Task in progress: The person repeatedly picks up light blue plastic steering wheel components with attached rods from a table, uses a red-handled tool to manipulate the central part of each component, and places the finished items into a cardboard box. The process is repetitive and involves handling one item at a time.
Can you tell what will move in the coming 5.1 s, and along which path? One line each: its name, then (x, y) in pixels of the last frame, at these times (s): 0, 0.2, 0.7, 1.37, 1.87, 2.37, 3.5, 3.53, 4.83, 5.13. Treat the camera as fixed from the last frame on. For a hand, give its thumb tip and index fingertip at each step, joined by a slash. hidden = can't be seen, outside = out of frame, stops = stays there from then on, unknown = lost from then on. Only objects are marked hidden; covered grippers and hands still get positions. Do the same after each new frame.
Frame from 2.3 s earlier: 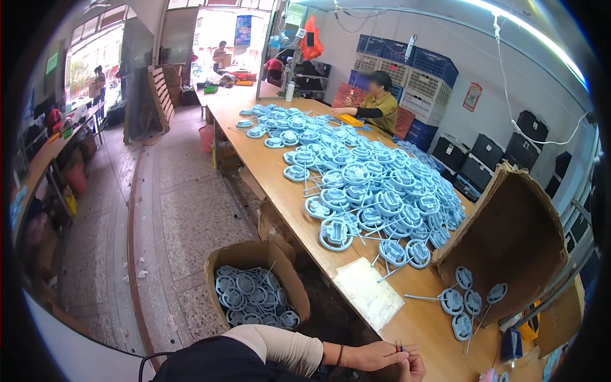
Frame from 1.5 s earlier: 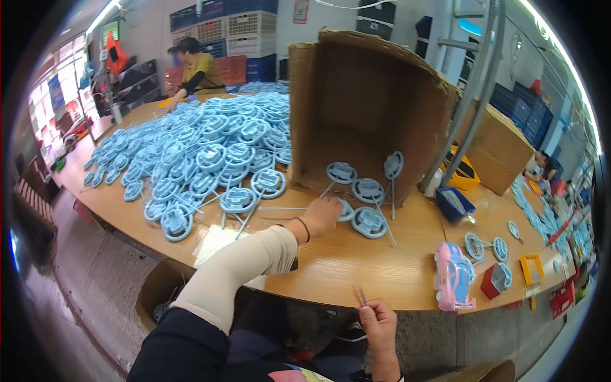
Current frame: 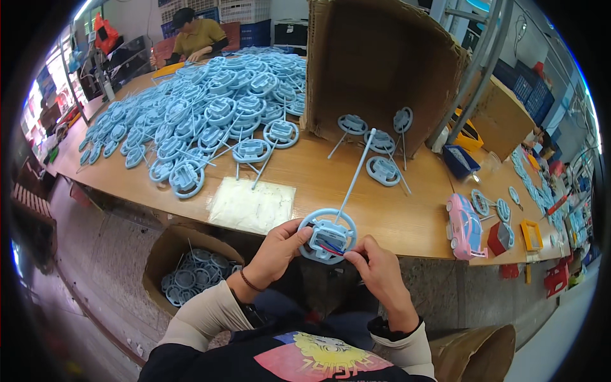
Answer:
red and blue test probes: (332, 250) (336, 252) (331, 257) (377, 219) (388, 219) (385, 216) (332, 247) (331, 246) (382, 206) (395, 203)
light blue steering wheel with rod: (384, 171) (384, 171) (384, 171) (384, 171) (383, 174) (312, 214) (320, 236) (319, 235) (157, 269) hidden
left hand: (308, 229)/(316, 223) (310, 233)/(320, 227) (307, 230)/(326, 230) (227, 203)/(230, 188) (379, 171)/(364, 165) (312, 200)/(310, 204) (314, 225)/(321, 218) (314, 225)/(321, 219) (164, 253)/(170, 247) (187, 233)/(179, 222)
right hand: (349, 254)/(358, 252) (350, 258)/(360, 255) (345, 262)/(355, 258) (382, 229)/(385, 233) (391, 228)/(393, 234) (388, 226)/(390, 232) (346, 248)/(353, 249) (346, 248)/(352, 248) (388, 216)/(389, 225) (395, 221)/(394, 222)

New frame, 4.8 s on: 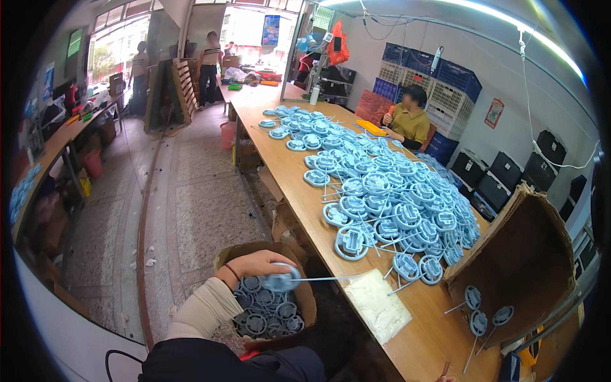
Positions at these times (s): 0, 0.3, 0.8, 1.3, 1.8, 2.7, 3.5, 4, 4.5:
left hand: (291, 272)/(295, 270) (320, 277)/(320, 263) (366, 315)/(374, 296) (357, 280)/(363, 271) (350, 291)/(361, 286) (350, 293)/(361, 292) (361, 269)/(366, 266) (329, 293)/(347, 277) (342, 281)/(349, 270)
right hand: (443, 377)/outside outside outside (439, 370)/(434, 374) (439, 372)/(433, 376) (440, 373)/(434, 378) outside (450, 381)/outside (428, 375)/(428, 376)

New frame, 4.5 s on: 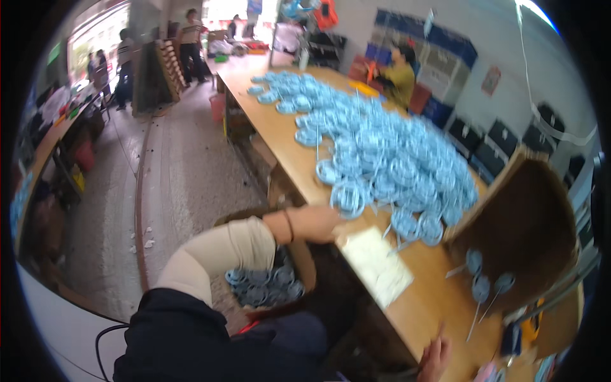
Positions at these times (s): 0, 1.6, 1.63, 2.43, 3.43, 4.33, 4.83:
red and blue test probes: (440, 331) (359, 308) (361, 309) (456, 350) (444, 341) (450, 346) (442, 356)
light blue steering wheel with rod: (504, 283) (504, 283) (504, 283) (504, 283) (504, 283) (458, 356) (447, 369)
light blue steering wheel with rod: (480, 288) (480, 288) (480, 288) (480, 288) (445, 263) (442, 286) (442, 286)
left hand: (336, 239)/(343, 228) (396, 274)/(392, 266) (395, 276)/(391, 267) (447, 279)/(454, 271) (458, 263)/(460, 254) (449, 332)/(451, 331) (424, 338)/(430, 338)
right hand: (431, 341)/(431, 342) (355, 327)/(365, 292) (357, 328)/(366, 293) (449, 360)/(450, 360) (441, 351)/(438, 349) (442, 352)/(457, 345) (431, 362)/(430, 355)

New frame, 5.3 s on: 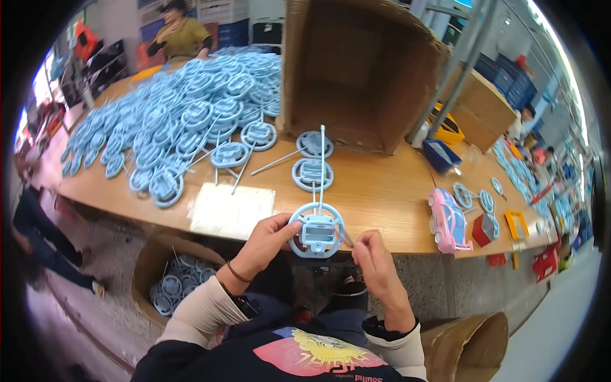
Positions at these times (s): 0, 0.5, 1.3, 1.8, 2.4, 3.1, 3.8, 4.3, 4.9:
red and blue test probes: (347, 239) (313, 249) (304, 257) (313, 215) (331, 215) (353, 214) (293, 243) (293, 244) (287, 245)
light blue steering wheel with rod: (316, 230) (306, 236) (302, 243) (161, 278) hidden hidden hidden hidden hidden
light blue steering wheel with rod: (312, 174) (312, 174) (312, 174) (312, 174) (286, 193) (300, 224) (287, 229) (285, 230) (280, 232)
left hand: (298, 225)/(306, 223) (287, 228)/(295, 222) (281, 233)/(299, 232) (158, 274)/(158, 261) (315, 239)/(295, 202) (282, 229)/(286, 216) (265, 223)/(274, 217) (264, 223)/(273, 218) (262, 223)/(284, 224)
right hand: (355, 247)/(360, 244) (331, 253)/(339, 250) (321, 262)/(328, 259) (311, 229)/(325, 229) (312, 237)/(317, 241) (343, 232)/(342, 226) (308, 248)/(317, 244) (308, 250)/(316, 246) (304, 249)/(314, 240)

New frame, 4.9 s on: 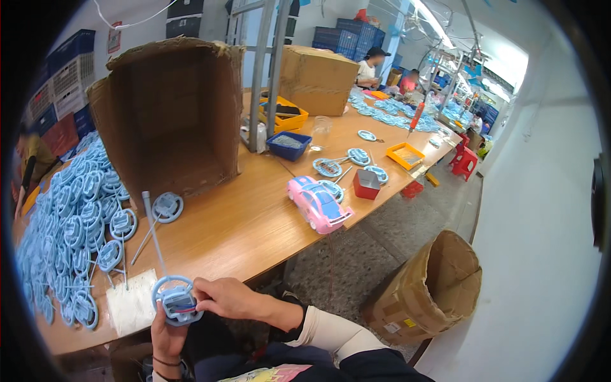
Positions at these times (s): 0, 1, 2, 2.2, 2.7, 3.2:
red and blue test probes: (185, 309) (185, 313) (221, 256) (229, 245) (253, 229) (222, 276)
light blue steering wheel with rod: (167, 207) (167, 207) (179, 201) (184, 218) (223, 248) (202, 267)
left hand: (158, 300)/(176, 292) (156, 305)/(163, 296) (190, 214)/(174, 195) (191, 240)/(186, 207) (196, 273)/(194, 255) (187, 265)/(194, 258)
right hand: (201, 306)/(204, 294) (200, 312)/(205, 301) (230, 263)/(235, 261) (231, 257)/(231, 252) (248, 246)/(247, 254) (233, 276)/(237, 238)

